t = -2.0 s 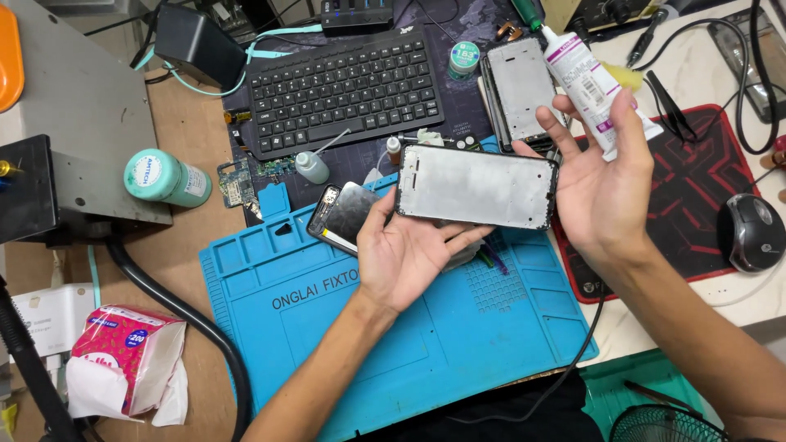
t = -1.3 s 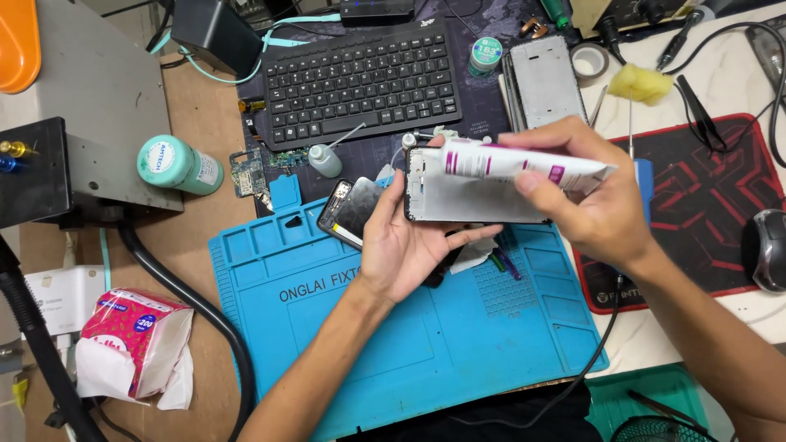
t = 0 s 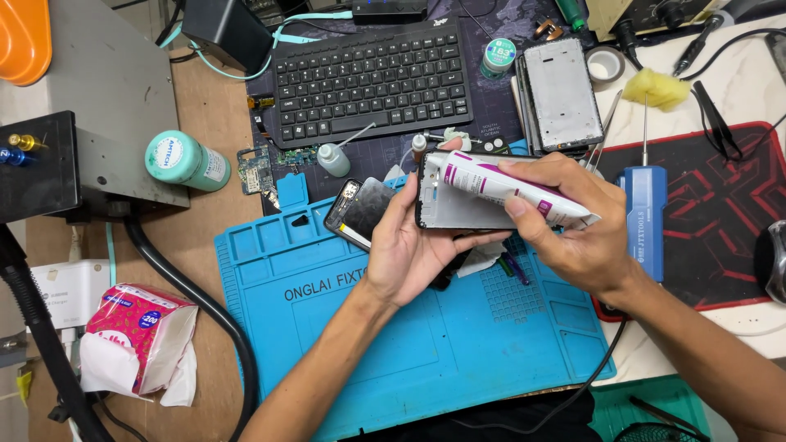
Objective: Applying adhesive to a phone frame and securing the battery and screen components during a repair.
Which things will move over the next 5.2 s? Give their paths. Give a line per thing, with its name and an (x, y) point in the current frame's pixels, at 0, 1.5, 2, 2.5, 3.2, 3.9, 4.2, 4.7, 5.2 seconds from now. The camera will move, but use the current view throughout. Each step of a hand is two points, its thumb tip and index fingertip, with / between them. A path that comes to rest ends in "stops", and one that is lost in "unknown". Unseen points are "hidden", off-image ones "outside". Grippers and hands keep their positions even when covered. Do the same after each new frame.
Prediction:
phone frame with silver plate: (489, 194) (489, 196) (488, 197) (477, 201) (477, 213) stops
white and purple glue tube: (513, 190) (516, 194) (515, 193) (507, 214) (494, 219) (498, 219) (498, 218) (500, 214) (504, 212)
left hand: (415, 174)/(458, 139) (415, 173)/(462, 139) (415, 173)/(463, 140) (407, 167)/(462, 141) (412, 171)/(476, 149) stops
right hand: (511, 203)/(511, 169) (513, 205)/(509, 170) (513, 206)/(510, 170) (503, 223)/(497, 195) (491, 233)/(484, 203) (493, 229)/(487, 201) (495, 229)/(486, 201) (499, 228)/(492, 198) (500, 222)/(497, 194)

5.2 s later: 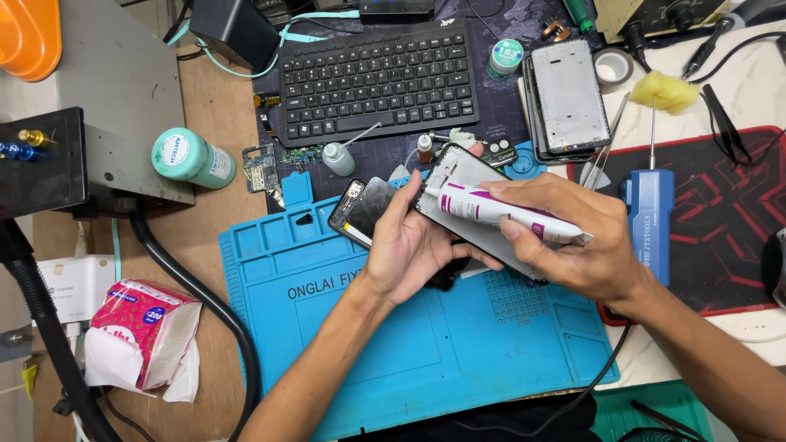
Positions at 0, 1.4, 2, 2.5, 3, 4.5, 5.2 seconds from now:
phone frame with silver plate: (485, 214) (487, 211) (493, 196) stops
white and purple glue tube: (508, 214) (513, 208) (531, 195) (527, 197) (524, 201) stops
right hand: (504, 224)/(501, 196) (509, 219)/(505, 188) (526, 203)/(528, 170) (523, 206)/(522, 175) (521, 212)/(520, 178) (517, 216)/(515, 184) (517, 218)/(514, 186)

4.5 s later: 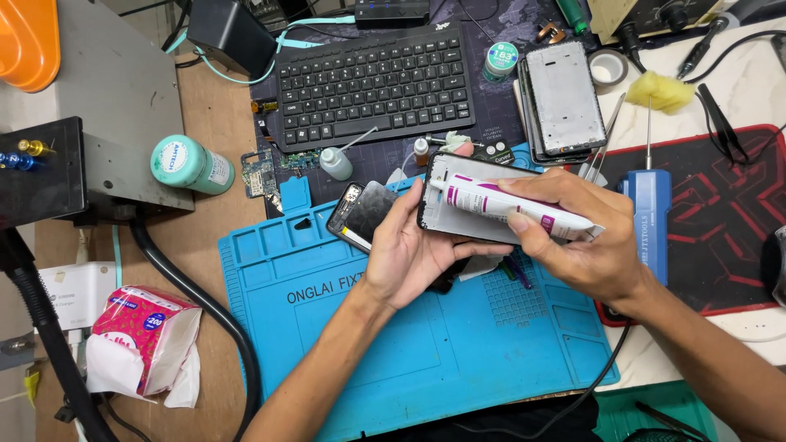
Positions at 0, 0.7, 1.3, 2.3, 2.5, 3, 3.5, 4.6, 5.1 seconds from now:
phone frame with silver plate: (490, 201) (489, 202) (487, 202) (489, 203) (487, 204) (487, 204) (481, 200) (364, 246) (387, 270)
white and purple glue tube: (517, 207) (515, 209) (513, 210) (515, 208) (513, 210) (516, 207) (548, 192) (518, 174) (511, 179)
left hand: (422, 179)/(467, 146) (422, 178)/(467, 145) (420, 179)/(466, 146) (421, 178)/(466, 145) (421, 178)/(466, 146) (421, 179)/(466, 146) (404, 172)/(459, 152) (337, 195)/(386, 165) (363, 218)/(422, 200)
right hand: (512, 219)/(510, 187) (512, 220)/(508, 188) (509, 221)/(504, 190) (511, 221)/(504, 188) (508, 221)/(504, 193) (510, 219)/(508, 187) (544, 205)/(542, 167) (496, 186)/(518, 158) (496, 195)/(517, 162)

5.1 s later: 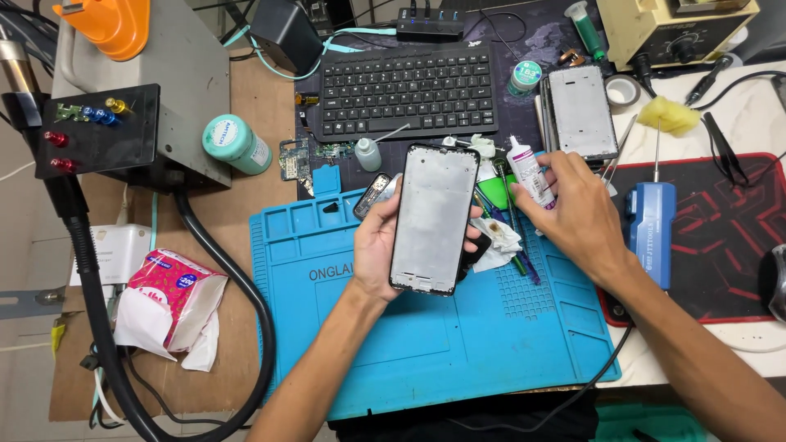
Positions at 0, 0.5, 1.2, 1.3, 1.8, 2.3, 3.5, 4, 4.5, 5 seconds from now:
phone frame with silver plate: (434, 219) (427, 217) (376, 230) (391, 241) (427, 228) (432, 238) stops
white and purple glue tube: (532, 178) (535, 177) (503, 190) (498, 189) (502, 186) (382, 213) (320, 218) (395, 167) (390, 180) (390, 185)
small black tube cap: hidden hidden hidden hidden hidden hidden (368, 157) (447, 117) (434, 142) (431, 149)
left hand: (397, 196)/(452, 184) (394, 192)/(447, 180) (342, 181)/(376, 182) (358, 203)/(376, 198) (389, 223)/(384, 194) (370, 222)/(380, 196) (339, 204)/(340, 206) (401, 172)/(388, 163) (390, 183)/(384, 173) (394, 179)/(384, 177)
right hand: (517, 191)/(538, 163) (519, 186)/(542, 159) (491, 199)/(498, 165) (489, 198)/(493, 165) (496, 195)/(494, 166) (381, 245)/(377, 193) (367, 168)/(365, 149) (450, 111)/(458, 105) (437, 142)/(442, 135) (436, 150)/(439, 140)

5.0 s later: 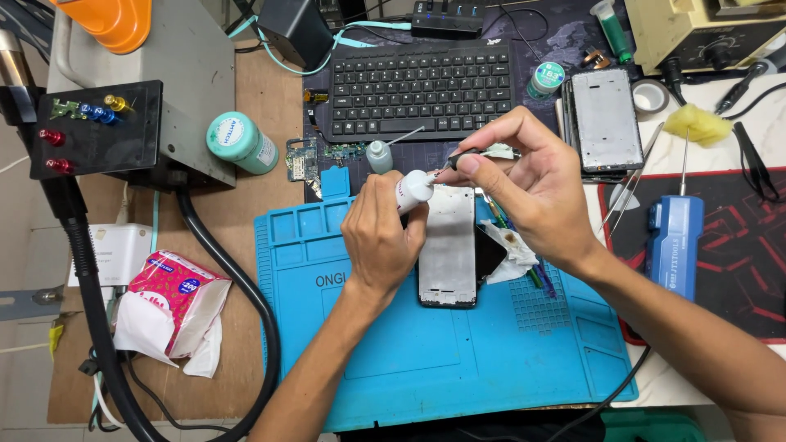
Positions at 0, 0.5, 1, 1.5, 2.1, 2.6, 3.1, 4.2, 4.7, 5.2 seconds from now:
white and purple glue tube: (409, 193) (412, 188) (437, 152) (445, 164) (451, 165) (444, 166) (448, 164) (448, 165) (424, 138) (414, 173)
small crumpled greenish tissue wad: (499, 152) (496, 156) (493, 160) (483, 133) (493, 138) (480, 131) (486, 136) (488, 130) (500, 148) hidden
left hand: (413, 186)/(403, 184) (454, 193)/(441, 168) (458, 166)/(446, 155) (455, 181)/(451, 166) (457, 191)/(458, 168) (443, 188)/(436, 174) (440, 187)/(430, 167) (441, 191)/(431, 168) (450, 156)/(448, 145) (453, 175)/(456, 171)
right hand: (466, 161)/(468, 150) (453, 176)/(456, 168) (500, 162)/(494, 146) (493, 141)/(484, 139) (506, 156)/(489, 144) (498, 157)/(487, 142) (490, 149)/(494, 147) (510, 140)/(503, 138) (507, 156)/(515, 154) (467, 174)/(458, 155)

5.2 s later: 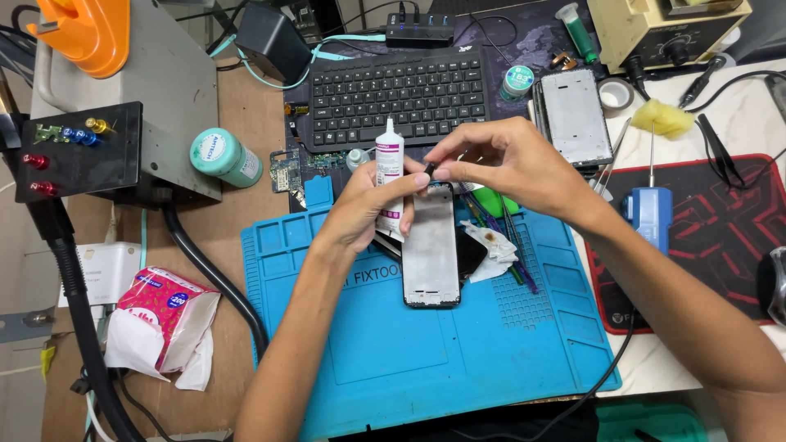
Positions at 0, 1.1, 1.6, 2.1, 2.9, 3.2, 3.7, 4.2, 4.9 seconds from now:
white and purple glue tube: (389, 178) (410, 186) (411, 187) (413, 186) (422, 188) (420, 185) (424, 190) (438, 165) (632, 123)
small black tube cap: (431, 171) (457, 148) (459, 153) (458, 152) (446, 167) (445, 155) (442, 137) (440, 119) (643, 66)
left hand: (426, 179)/(430, 175) (424, 183)/(399, 192) (430, 181)/(403, 195) (428, 182)/(403, 195) (426, 198)/(413, 188) (422, 199)/(411, 188) (421, 204)/(415, 186) (465, 198)/(447, 135) (603, 169)/(612, 127)
right hand: (437, 176)/(427, 159) (465, 149)/(467, 138) (467, 150)/(469, 141) (466, 151)/(468, 139) (446, 148)/(475, 180) (438, 149)/(471, 194) (441, 150)/(457, 183) (436, 171)/(448, 164) (620, 104)/(653, 120)

